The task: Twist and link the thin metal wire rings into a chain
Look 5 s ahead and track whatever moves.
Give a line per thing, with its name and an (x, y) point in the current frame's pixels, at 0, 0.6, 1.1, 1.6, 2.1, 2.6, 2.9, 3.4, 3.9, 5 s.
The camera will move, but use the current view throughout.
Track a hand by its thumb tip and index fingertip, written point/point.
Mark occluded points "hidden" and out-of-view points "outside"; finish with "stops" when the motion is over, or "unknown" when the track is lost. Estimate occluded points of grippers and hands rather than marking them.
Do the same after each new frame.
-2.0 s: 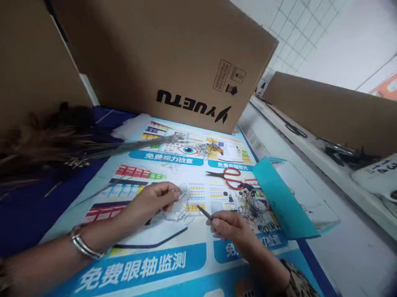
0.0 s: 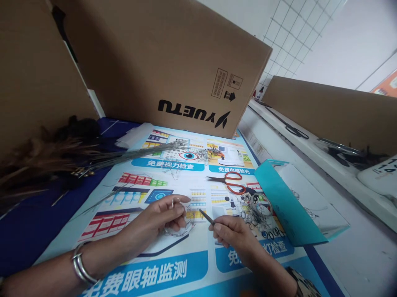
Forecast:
needle-nose pliers: (213, 222) (211, 221) (210, 220) (206, 224) (211, 216) (208, 221) (208, 221) (211, 215) (214, 214) (210, 217)
chain of thin wire rings: (179, 218) (179, 227) (178, 229) (176, 230) (175, 226) (174, 228) (174, 228) (178, 224) (178, 224) (178, 227)
left hand: (186, 205)/(189, 201) (188, 212)/(190, 214) (188, 215)/(190, 216) (188, 217)/(187, 220) (186, 209)/(183, 215) (185, 210)/(184, 214) (185, 210)/(183, 214) (185, 210)/(185, 211) (187, 209)/(185, 210) (188, 213)/(190, 209)
right hand: (215, 224)/(211, 232) (212, 220)/(207, 229) (212, 221)/(209, 230) (208, 223)/(204, 234) (212, 218)/(209, 222) (211, 227)/(207, 218) (210, 226)/(206, 218) (214, 221)/(211, 215) (214, 219)/(213, 214) (211, 222)/(210, 217)

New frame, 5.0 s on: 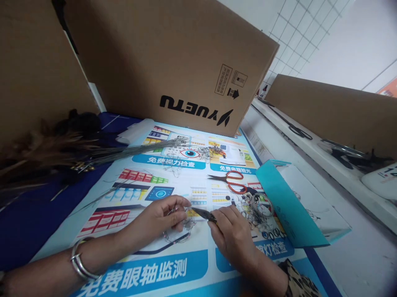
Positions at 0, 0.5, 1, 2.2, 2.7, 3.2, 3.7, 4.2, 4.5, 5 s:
needle-nose pliers: (210, 216) (211, 216) (210, 217) (211, 219) (207, 222) (207, 221) (210, 218) (206, 220) (206, 221) (205, 224)
left hand: (189, 212)/(190, 207) (189, 213)/(191, 211) (187, 211)/(186, 215) (186, 206)/(183, 215) (188, 211)/(187, 218) (188, 214)/(187, 219) (187, 211)/(184, 218) (186, 211)/(187, 217) (187, 213)/(186, 220) (188, 214)/(184, 223)
right hand: (212, 222)/(211, 216) (213, 221)/(211, 215) (212, 223)/(209, 218) (214, 224)/(211, 217) (210, 228)/(207, 220) (210, 226)/(210, 230) (213, 224)/(211, 225) (208, 226)/(206, 220) (207, 226)/(204, 221) (204, 229)/(204, 225)

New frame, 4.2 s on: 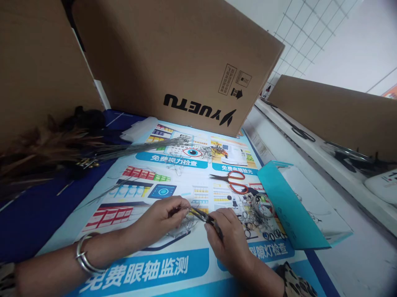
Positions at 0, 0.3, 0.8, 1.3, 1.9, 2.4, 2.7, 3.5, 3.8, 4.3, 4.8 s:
chain of thin wire rings: (180, 224) (182, 224) (181, 227) (180, 224) (176, 232) (174, 234) (174, 234) (176, 234) (177, 233) (178, 232) (181, 230)
left hand: (189, 209)/(190, 215) (190, 211)/(188, 218) (191, 213)/(186, 221) (190, 211)/(188, 218) (190, 219)/(189, 226) stops
right hand: (211, 225)/(208, 219) (209, 225)/(207, 220) (206, 227)/(206, 224) (213, 222)/(213, 228) (209, 232)/(206, 226) (210, 231)/(207, 224) (211, 232)/(206, 224) (209, 232)/(205, 226) (210, 229)/(206, 229) (209, 232)/(206, 227) (210, 230)/(206, 222)

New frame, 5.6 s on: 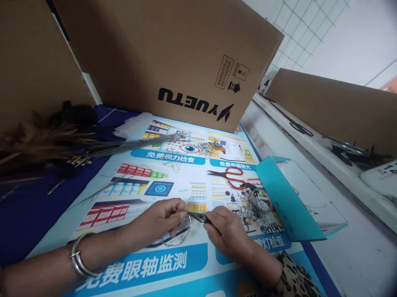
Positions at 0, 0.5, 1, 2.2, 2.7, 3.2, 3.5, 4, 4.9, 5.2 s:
needle-nose pliers: (205, 219) (213, 211) (205, 216) (202, 218) stops
chain of thin wire rings: (180, 227) (179, 220) stops
left hand: (189, 212)/(184, 218) (187, 206)/(184, 212) (184, 209)/(183, 214) (180, 209)/(181, 214) (181, 210)/(181, 214) (185, 209)/(185, 215) (181, 210)/(181, 215) stops
right hand: (208, 225)/(204, 219) (215, 217)/(211, 213) (206, 224)/(204, 220) (203, 225)/(200, 219) (203, 225)/(199, 222) (205, 225)/(205, 232) (203, 226)/(203, 232) (203, 227)/(201, 227) stops

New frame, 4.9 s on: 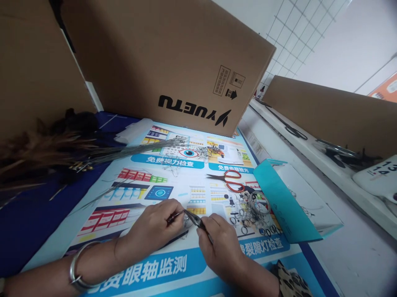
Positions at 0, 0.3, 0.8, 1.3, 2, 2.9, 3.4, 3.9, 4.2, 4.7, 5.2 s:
needle-nose pliers: (200, 223) (200, 222) (209, 219) (208, 219) (208, 220) (207, 220) (208, 221) (207, 220) (207, 220) (207, 220) (205, 223)
left hand: (180, 213)/(178, 218) (180, 213)/(179, 219) (184, 212)/(181, 217) (188, 211)/(183, 219) (190, 217)/(193, 216) (191, 213)/(188, 217) (189, 211)/(187, 215) (189, 217)/(191, 217) (190, 217)/(191, 221) (191, 214)/(189, 219) (190, 216)/(186, 222)
right hand: (202, 230)/(200, 231) (202, 229)/(201, 231) (212, 226)/(213, 231) (211, 225)/(212, 232) (209, 225)/(217, 237) (207, 224)/(214, 237) (209, 227)/(211, 232) (209, 226)/(216, 235) (209, 225)/(215, 235) (207, 226)/(212, 237) (207, 230)/(209, 237)

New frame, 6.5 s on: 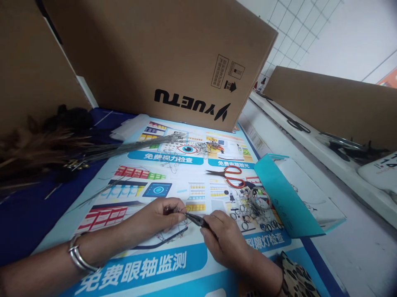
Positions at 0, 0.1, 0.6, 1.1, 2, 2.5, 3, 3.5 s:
needle-nose pliers: (202, 222) (202, 222) (202, 222) (201, 225) (197, 228) (201, 221) (205, 224) (211, 230)
chain of thin wire rings: (175, 224) (175, 225) (175, 225) (172, 226) (167, 230) (169, 226) (168, 197) (167, 197)
left hand: (187, 215)/(181, 220) (187, 214)/(182, 219) (187, 214)/(182, 220) (186, 216)/(180, 222) (181, 226)/(183, 226) (184, 216)/(183, 218) (177, 186)/(173, 191) (177, 187)/(175, 191)
right hand: (205, 230)/(201, 225) (205, 229)/(202, 225) (204, 231)/(200, 228) (203, 232)/(202, 233) (200, 236)/(199, 238) (204, 228)/(204, 232) (207, 231)/(207, 226) (216, 236)/(218, 237)

